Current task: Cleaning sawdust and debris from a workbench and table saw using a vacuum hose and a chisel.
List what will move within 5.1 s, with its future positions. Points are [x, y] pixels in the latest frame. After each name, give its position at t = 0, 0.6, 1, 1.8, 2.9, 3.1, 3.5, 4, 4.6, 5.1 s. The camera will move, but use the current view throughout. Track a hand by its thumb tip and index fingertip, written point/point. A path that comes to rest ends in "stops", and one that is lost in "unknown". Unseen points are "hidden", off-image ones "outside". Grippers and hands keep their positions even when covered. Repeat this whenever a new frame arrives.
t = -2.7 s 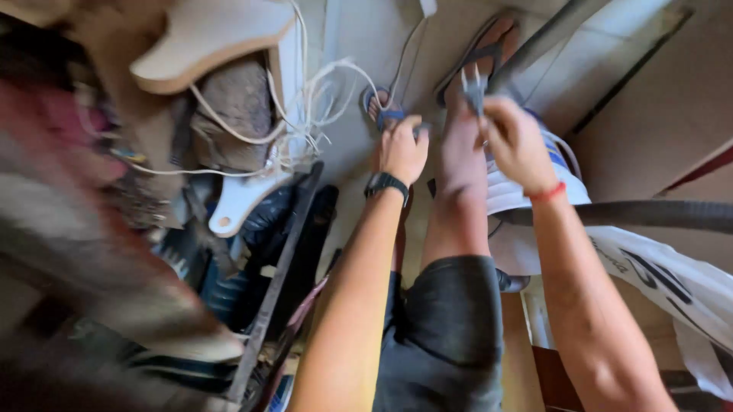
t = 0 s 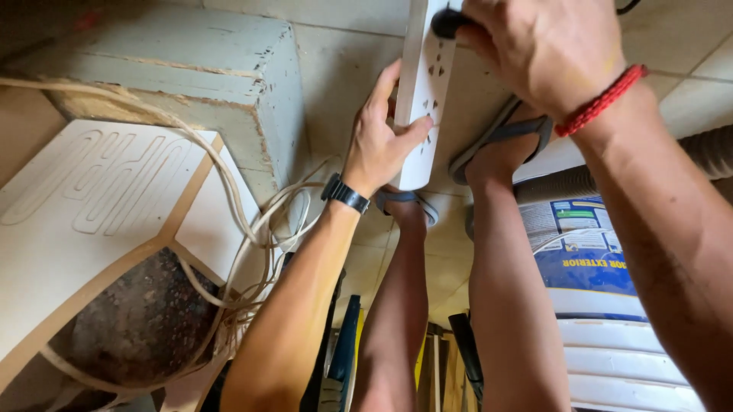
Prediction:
white power strip: [424, 92] [400, 37] [435, 7] stops
left hand: [431, 116]/[398, 59] [395, 20]/[370, 16] [389, 145]/[368, 103] outside unknown

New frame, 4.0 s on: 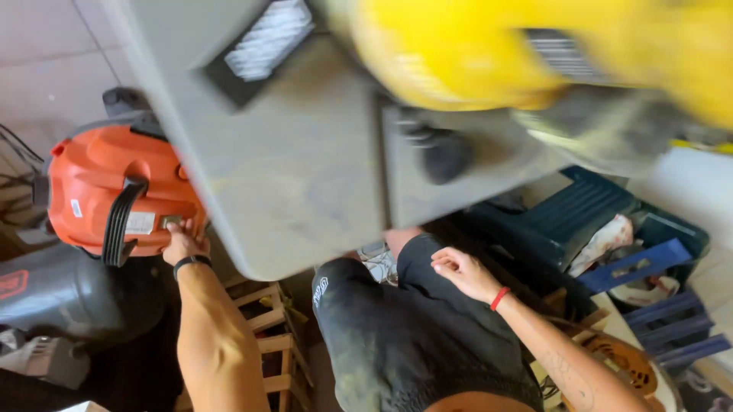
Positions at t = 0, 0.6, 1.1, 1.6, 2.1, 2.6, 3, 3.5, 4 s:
gray vacuum hose with black nozzle handle: [448, 155] [448, 155] [535, 168] [621, 245] [723, 297] outside outside outside outside
left hand: [177, 222]/[190, 222] [345, 311]/[340, 315] [460, 291]/[447, 286] [585, 293]/[570, 274] [699, 321]/[691, 312] outside outside outside [627, 180]/[626, 143]
right hand: [434, 268]/[431, 258] [444, 183]/[450, 178] [530, 167]/[519, 172] [630, 229]/[613, 230] [682, 237]/[657, 231] [721, 198]/[704, 196] [727, 257]/[732, 240] outside outside

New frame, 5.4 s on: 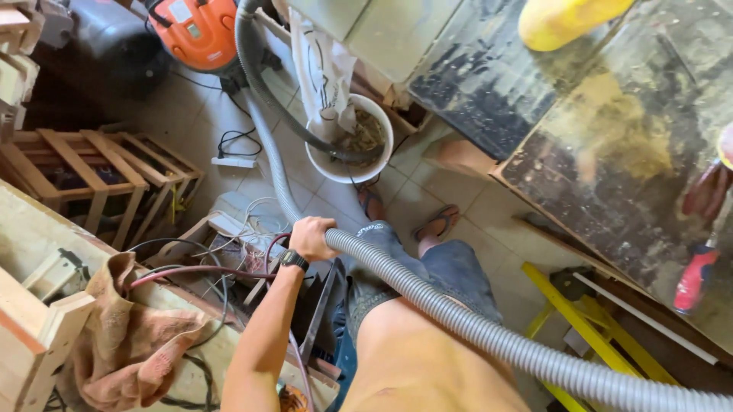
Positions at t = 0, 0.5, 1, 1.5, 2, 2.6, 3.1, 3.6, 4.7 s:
gray vacuum hose with black nozzle handle: [493, 338] outside outside outside outside outside [681, 175] [681, 186] [633, 217]
yellow bottle with green cap: [567, 17] [567, 17] [567, 17] [567, 17] outside outside outside [513, 16] [485, 32]
left hand: [340, 250]/[334, 234] [377, 265]/[371, 253] [405, 245]/[399, 227] [421, 226]/[421, 196] outside outside outside outside outside

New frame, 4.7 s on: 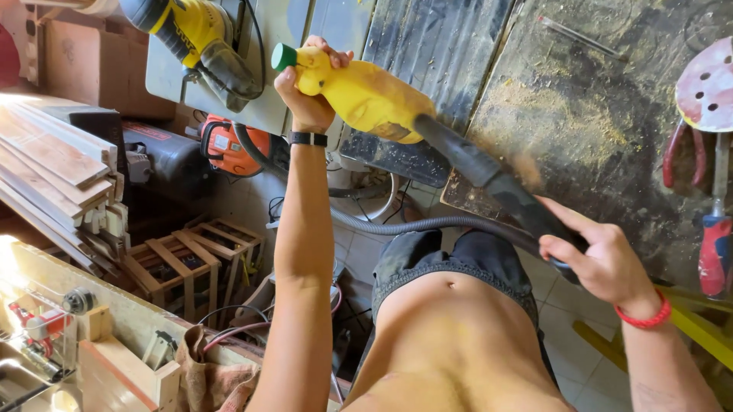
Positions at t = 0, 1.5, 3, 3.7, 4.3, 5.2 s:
gray vacuum hose with black nozzle handle: [538, 220] [536, 236] [533, 237] [506, 235] [517, 248] [492, 262]
yellow bottle with green cap: [364, 97] [367, 111] [342, 134] [338, 147] [328, 154] [328, 181]
left hand: [295, 73]/[327, 56] [308, 83]/[347, 58] [282, 100]/[309, 78] [276, 119]/[311, 99] [255, 130]/[287, 107] [312, 145]/[316, 144]
right hand: [548, 240]/[542, 198] [547, 254]/[538, 213] [545, 252]/[520, 227] [517, 251]/[497, 230] [528, 256]/[508, 233] [498, 271]/[482, 241]

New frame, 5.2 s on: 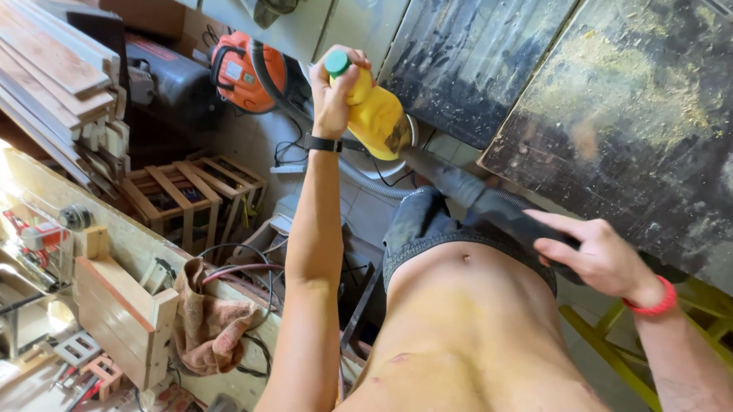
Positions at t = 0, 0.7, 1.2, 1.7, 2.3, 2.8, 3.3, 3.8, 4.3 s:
gray vacuum hose with black nozzle handle: [533, 233] [577, 234] [426, 230] [312, 227] [256, 230] [282, 274] [349, 282] [473, 271] [593, 227]
yellow bottle with green cap: [371, 114] [375, 114] [252, 219] [210, 404] [254, 395] stops
left hand: [361, 67]/[363, 68] [303, 68]/[318, 64] [151, 284]/[156, 267] outside outside [174, 313]/[182, 292] [252, 205]/[252, 227] [333, 169]/[334, 197] [439, 182]/[431, 168]
right hand: [540, 243]/[524, 209] [594, 249]/[596, 270] unknown

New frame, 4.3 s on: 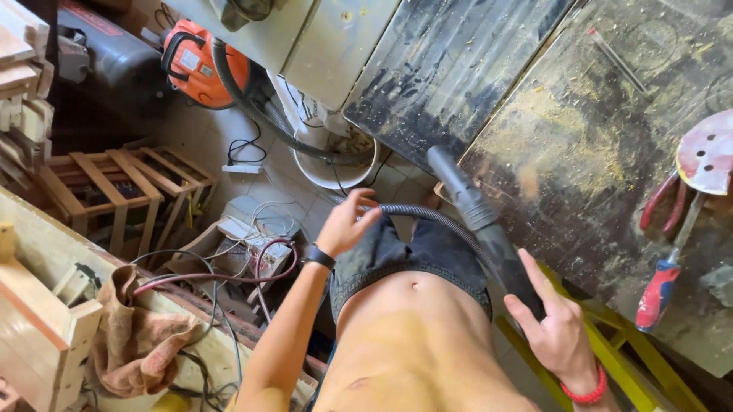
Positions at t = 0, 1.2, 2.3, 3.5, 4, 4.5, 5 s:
gray vacuum hose with black nozzle handle: [507, 269] [380, 146] [414, 81] outside outside outside [425, 12]
left hand: [380, 210]/[374, 194] [311, 198]/[313, 183] [320, 222]/[318, 209] [298, 269]/[303, 268] [302, 264]/[306, 261] [303, 254]/[306, 251] [282, 241]/[287, 238]
right hand: [510, 300]/[524, 252] [368, 158]/[389, 116] [406, 94]/[413, 51] outside outside outside [415, 23]/outside

